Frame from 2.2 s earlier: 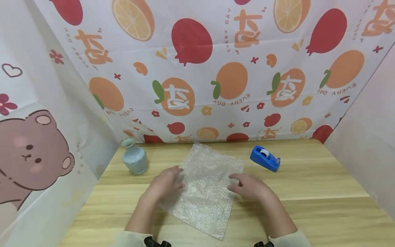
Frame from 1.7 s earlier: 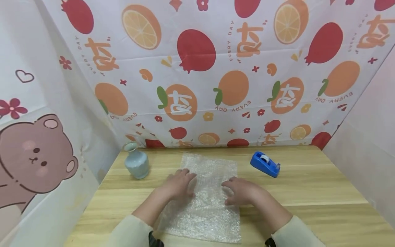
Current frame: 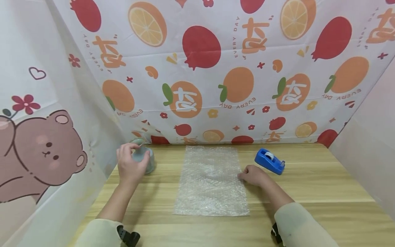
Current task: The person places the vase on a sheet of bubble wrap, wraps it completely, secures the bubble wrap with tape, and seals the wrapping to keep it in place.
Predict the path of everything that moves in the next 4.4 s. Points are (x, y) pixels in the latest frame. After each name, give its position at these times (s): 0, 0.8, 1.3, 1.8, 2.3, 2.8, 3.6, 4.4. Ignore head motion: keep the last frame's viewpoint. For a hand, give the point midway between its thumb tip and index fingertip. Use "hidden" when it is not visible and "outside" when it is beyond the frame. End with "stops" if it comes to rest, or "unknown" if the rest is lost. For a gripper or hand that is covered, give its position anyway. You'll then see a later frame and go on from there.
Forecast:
pale blue ceramic vase: (145, 158) (146, 158) (150, 160) (173, 171) (197, 174) (207, 171) (208, 186) (208, 187)
left hand: (132, 150) (136, 141) (137, 144) (155, 156) (178, 160) (182, 159) (185, 185) (189, 185)
right hand: (231, 178) (232, 178) (232, 178) (232, 171) (206, 168) (212, 167) (211, 184) (207, 182)

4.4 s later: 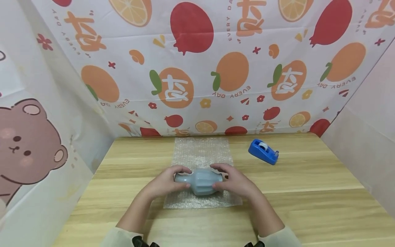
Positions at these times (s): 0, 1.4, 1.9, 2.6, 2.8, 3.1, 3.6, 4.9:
left hand: (181, 180) (190, 200) (191, 195) (191, 190) (191, 190) (190, 190) (189, 189) (191, 182)
right hand: (200, 176) (204, 202) (205, 200) (194, 188) (195, 188) (193, 186) (194, 185) (187, 189)

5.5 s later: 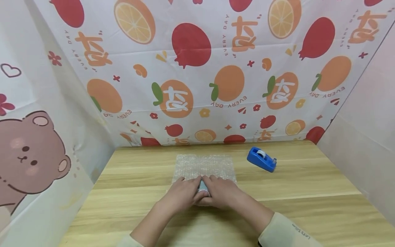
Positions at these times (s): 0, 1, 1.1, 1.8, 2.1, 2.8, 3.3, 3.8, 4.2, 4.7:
bubble wrap sheet: (204, 177) (205, 185) (205, 186) (203, 186) (204, 186) (204, 184) stops

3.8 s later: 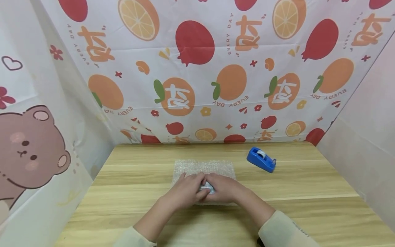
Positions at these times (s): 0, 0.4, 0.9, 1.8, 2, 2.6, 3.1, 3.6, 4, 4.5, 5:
left hand: (196, 188) (195, 183) (194, 178) (193, 181) (193, 181) (183, 176) (189, 186) (197, 195) (194, 199) (193, 200) (194, 191)
right hand: (189, 193) (188, 187) (190, 187) (190, 190) (190, 192) (192, 193) (192, 192) (192, 192) (192, 191) (198, 199) (197, 191)

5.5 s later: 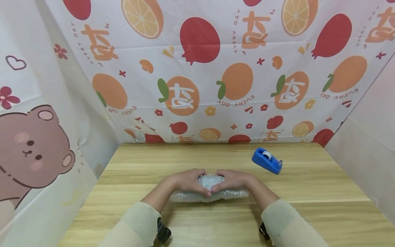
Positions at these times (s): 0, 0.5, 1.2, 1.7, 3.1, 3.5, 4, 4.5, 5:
left hand: (199, 187) (202, 195) (202, 193) (199, 196) (199, 191) (196, 193) (199, 192) (200, 192) (201, 187)

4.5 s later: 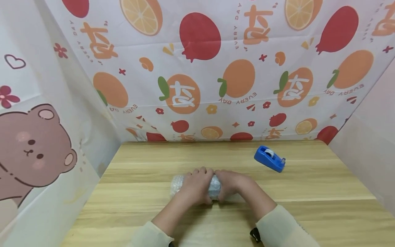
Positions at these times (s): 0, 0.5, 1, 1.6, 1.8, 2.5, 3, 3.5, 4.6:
pale blue ceramic vase: (212, 186) (213, 181) (214, 180) (214, 182) (214, 182) (214, 182) (214, 181) (213, 181) (206, 181)
left hand: (202, 191) (203, 186) (204, 185) (205, 185) (205, 186) (205, 186) (205, 186) (205, 186) (205, 181)
right hand: (206, 190) (203, 184) (202, 183) (203, 175) (206, 175) (203, 175) (204, 175) (204, 174) (201, 181)

